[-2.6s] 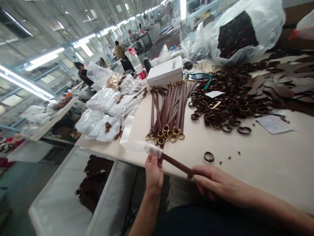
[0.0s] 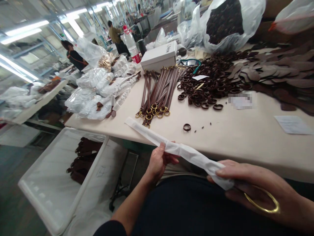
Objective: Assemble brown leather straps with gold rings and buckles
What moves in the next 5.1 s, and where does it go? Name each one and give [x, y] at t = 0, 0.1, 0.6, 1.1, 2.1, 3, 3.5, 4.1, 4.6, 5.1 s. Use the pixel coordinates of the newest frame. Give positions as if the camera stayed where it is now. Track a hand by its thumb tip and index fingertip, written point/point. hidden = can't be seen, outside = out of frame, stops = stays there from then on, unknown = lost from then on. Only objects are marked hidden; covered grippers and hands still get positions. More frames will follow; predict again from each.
white protective sleeve: [179, 150] [180, 152] [159, 147] [163, 157] [189, 156] [187, 157] [187, 157] [188, 158] [191, 159] [188, 162]
brown leather strap with gold rings: [196, 159] [196, 161] [171, 153] [183, 167] [175, 142] [179, 137] [181, 135] [184, 134] [188, 133] [188, 137]
brown hourglass-shaped leather tab: hidden hidden hidden hidden hidden hidden [287, 99] [255, 108] [207, 141] [204, 147]
left hand: [164, 142]/[175, 143] [164, 143]/[178, 147] [175, 155]/[187, 168] [121, 140]/[138, 132] [167, 124]/[166, 129] [191, 135]/[187, 138] unknown
right hand: [234, 199]/[217, 177] [229, 185]/[214, 179] [170, 143]/[166, 150] [196, 176]/[197, 183] [189, 151]/[187, 153] [254, 98]/[249, 96] [284, 91]/[293, 86] [271, 101]/[263, 98] [214, 133]/[206, 129] [202, 150]/[200, 143]

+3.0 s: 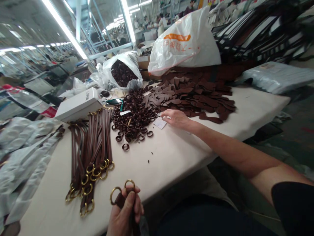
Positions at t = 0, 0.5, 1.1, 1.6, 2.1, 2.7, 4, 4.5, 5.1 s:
white protective sleeve: [143, 226] [144, 225] [145, 225] [148, 224] [148, 231] [149, 233] hidden hidden [154, 220]
brown leather strap with gold rings: [125, 202] [127, 197] [130, 191] [133, 186] [137, 190] [137, 191] hidden hidden [134, 190]
brown hourglass-shaped leather tab: hidden [177, 111] [166, 129] [154, 178] [155, 188] [155, 189] hidden hidden hidden
brown hourglass-shaped leather tab: hidden hidden hidden hidden hidden hidden [185, 116] [174, 110] [175, 127]
right hand: [163, 119]/[161, 118] [173, 108]/[174, 104] [169, 122]/[165, 120] [155, 166]/[148, 164] [154, 194]/[150, 186] [156, 191]/[153, 187] [164, 173]/[158, 171] [175, 114]/[177, 113] [171, 127]/[171, 126]

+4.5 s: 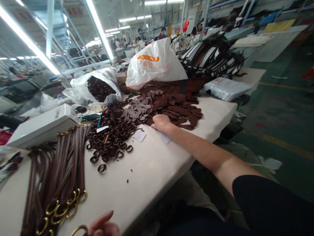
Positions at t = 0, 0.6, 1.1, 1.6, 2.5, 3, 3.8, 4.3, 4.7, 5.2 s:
white protective sleeve: hidden outside outside outside outside [141, 234] outside outside [129, 232] outside
brown leather strap with gold rings: hidden [104, 224] [112, 224] [115, 225] [112, 222] outside outside [120, 232] [120, 230] [124, 232]
brown hourglass-shaped leather tab: [151, 121] [149, 139] [131, 197] [133, 208] [134, 214] [138, 213] [144, 213] [142, 223] [136, 225] [129, 217]
right hand: [152, 125]/[155, 123] [146, 139]/[147, 138] [135, 194]/[134, 187] [138, 205]/[134, 204] [136, 206]/[144, 222] [142, 190]/[136, 189] [144, 186]/[138, 188] [148, 229]/[142, 218] [141, 222]/[142, 220] [126, 217]/[132, 218]

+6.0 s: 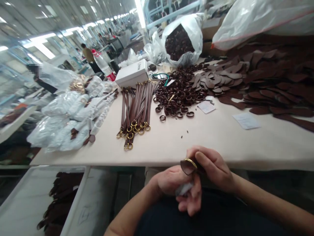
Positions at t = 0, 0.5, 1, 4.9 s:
white protective sleeve: [184, 190] [156, 157] [103, 118] hidden
brown leather strap with gold rings: [186, 178] [144, 157] [100, 115] hidden
brown hourglass-shaped leather tab: [190, 165] [84, 105] [53, 141] hidden
left hand: [188, 172]/[196, 196] [83, 104]/[105, 100] [65, 132]/[70, 133] [256, 146]/[252, 121]
right hand: [194, 157]/[187, 164] [177, 190]/[162, 174] [151, 97]/[146, 95] outside

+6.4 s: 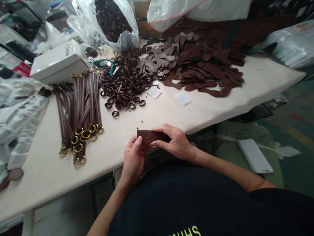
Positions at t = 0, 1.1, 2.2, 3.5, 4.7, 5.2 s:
flat brown leather strip: [153, 136] [168, 129] [177, 123] [175, 122] [174, 123] [166, 117]
small brown leather loop: [115, 114] [115, 114] [115, 114] [115, 114] [119, 114] [140, 115]
left hand: [143, 136]/[142, 136] [128, 140]/[138, 153] [90, 110]/[90, 110] [97, 110]/[97, 111] [120, 115]/[119, 119] [136, 111]/[138, 116]
right hand: [152, 143]/[152, 131] [168, 131]/[168, 133] [177, 125]/[176, 123] [177, 123]/[177, 125] [176, 123]/[176, 125] [168, 119]/[168, 122]

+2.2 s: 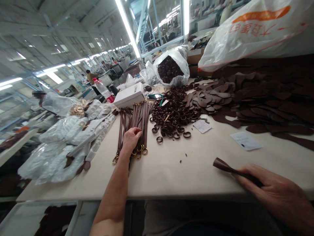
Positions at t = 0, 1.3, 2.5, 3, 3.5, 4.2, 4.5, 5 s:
flat brown leather strip: [235, 172] [233, 171] [233, 172] [222, 163] [215, 164] [219, 174] [221, 173] [213, 172]
small brown leather loop: [159, 140] [159, 140] [163, 141] [188, 150] [198, 154] [205, 166] [207, 167] [214, 173]
left hand: [141, 132]/[141, 132] [146, 133]/[145, 133] [165, 143]/[162, 146] [187, 147]/[185, 150] [202, 158]/[197, 147] [204, 160]/[211, 164] [208, 169]/[204, 157] [209, 172]/[210, 173]
right hand: [238, 176]/[234, 172] [238, 174]/[236, 176] [237, 174]/[235, 175] [226, 166]/[226, 169] [220, 167]/[219, 170] [228, 179]/[223, 180] [228, 177]/[224, 179] [220, 176]/[220, 178]

